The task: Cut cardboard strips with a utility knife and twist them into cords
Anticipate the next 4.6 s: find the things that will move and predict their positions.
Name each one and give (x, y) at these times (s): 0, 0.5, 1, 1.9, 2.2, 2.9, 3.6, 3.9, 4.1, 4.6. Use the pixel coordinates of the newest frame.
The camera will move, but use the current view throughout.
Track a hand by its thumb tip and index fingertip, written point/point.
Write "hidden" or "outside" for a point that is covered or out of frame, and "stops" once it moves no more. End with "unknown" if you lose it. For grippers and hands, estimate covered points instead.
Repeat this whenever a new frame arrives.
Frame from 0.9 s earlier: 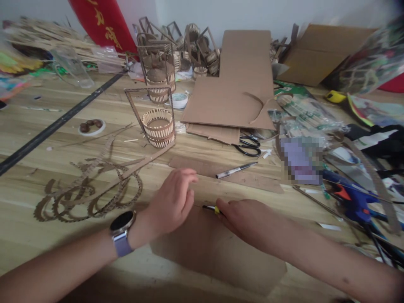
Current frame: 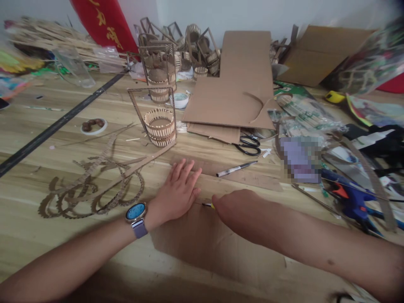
black and yellow utility knife: (213, 205) (215, 206) (215, 206) (216, 207) (218, 207) (226, 210) (237, 213) (231, 209) (226, 207) (228, 207)
small brown cardboard sheet with printed back: (216, 239) (216, 239) (217, 239) (218, 240) (217, 240) (218, 240) (217, 240) (214, 236) (208, 234) (208, 233)
right hand: (238, 211)/(225, 215) (237, 211)/(227, 215) (238, 210)/(227, 215) (238, 211)/(228, 212) (239, 211)/(231, 213) (245, 211)/(236, 214) (250, 213)/(245, 215) (247, 213)/(240, 214) (243, 208)/(236, 210) (242, 208)/(238, 210)

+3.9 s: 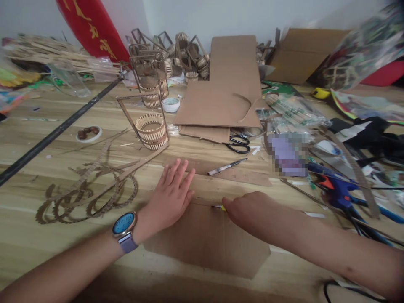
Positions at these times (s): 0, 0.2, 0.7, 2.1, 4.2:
black and yellow utility knife: (223, 207) (219, 205) (221, 205) (240, 210) (295, 224)
right hand: (238, 210)/(233, 211) (234, 205)/(228, 208) (234, 205)/(231, 207) (249, 209)/(246, 213) (295, 218)/(294, 219)

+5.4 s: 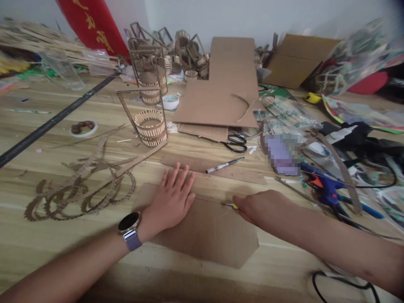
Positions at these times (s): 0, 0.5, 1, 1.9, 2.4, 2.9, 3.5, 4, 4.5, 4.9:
black and yellow utility knife: (235, 206) (264, 215) (245, 212) (211, 206) (204, 204) (204, 204) (215, 208) (226, 211) (248, 217) (213, 207)
small brown cardboard sheet with printed back: (197, 225) (195, 225) (197, 227) (230, 242) stops
left hand: (192, 193)/(193, 175) (191, 194)/(193, 175) (167, 203)/(162, 180) (197, 227)/(192, 195) stops
right hand: (246, 206)/(242, 209) (278, 213)/(272, 217) unknown

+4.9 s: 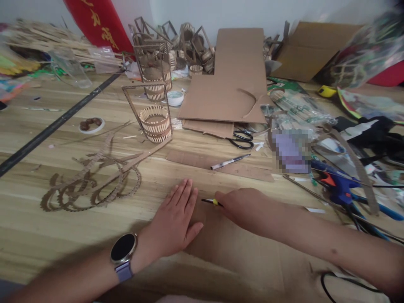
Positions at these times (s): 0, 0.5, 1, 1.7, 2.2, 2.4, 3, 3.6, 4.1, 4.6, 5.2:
black and yellow utility knife: (217, 203) (212, 201) (257, 217) (214, 199) (204, 199) (203, 199) (196, 197) (211, 201) (208, 202) (217, 205) (249, 215)
small brown cardboard sheet with printed back: (236, 239) (235, 239) (236, 240) (244, 246) (247, 248) (246, 247) (246, 247) (251, 249) (253, 252) stops
left hand: (200, 223)/(196, 191) (200, 223)/(196, 191) (200, 223)/(196, 190) (205, 251)/(197, 217) (203, 255)/(198, 215) (203, 255)/(198, 214) (202, 258)/(197, 216) (202, 255)/(197, 216) (213, 272)/(207, 214) (212, 271)/(206, 215) (215, 272)/(207, 215)
right hand: (221, 205)/(222, 205) (232, 202)/(223, 208) (267, 217)/(263, 219) (214, 202)/(218, 201) (210, 201)/(210, 201) (215, 201)/(211, 201) (218, 198)/(212, 210) (228, 206)/(222, 207) (234, 208)/(224, 214) (236, 209)/(228, 210) (246, 214)/(248, 221)

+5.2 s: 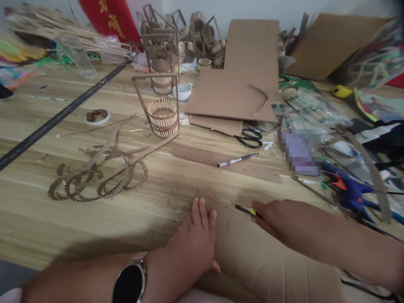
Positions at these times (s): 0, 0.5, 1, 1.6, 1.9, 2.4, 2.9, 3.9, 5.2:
black and yellow utility knife: (256, 214) (217, 198) (223, 197) (231, 196) (211, 195) (208, 195) (208, 196) (209, 196) (279, 195)
left hand: (218, 267)/(212, 212) (217, 266)/(212, 211) (218, 266)/(213, 211) (217, 267)/(212, 211) (217, 269)/(213, 207) (217, 272)/(213, 207) (217, 271)/(212, 208) (218, 271)/(213, 206) (222, 225)/(214, 217)
right hand: (252, 214)/(253, 220) (227, 199)/(225, 203) unknown

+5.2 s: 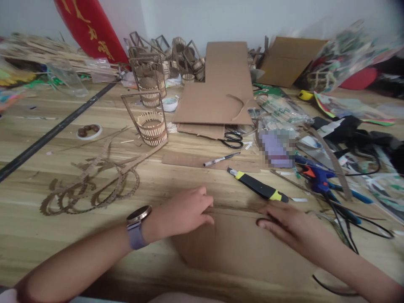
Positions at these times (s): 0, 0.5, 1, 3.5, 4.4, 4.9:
black and yellow utility knife: (258, 185) (258, 185) (258, 185) hidden (215, 203) (198, 191)
small brown cardboard sheet with printed back: (243, 247) (217, 218) (212, 219) (210, 231) stops
left hand: (211, 221)/(204, 214) (171, 237)/(184, 229) (172, 233)/(178, 230) (193, 220)/(188, 210) (192, 221)/(188, 207) (189, 223)/(185, 206)
right hand: (259, 217)/(256, 220) (268, 251)/(241, 237) (259, 247)/(244, 239) unknown

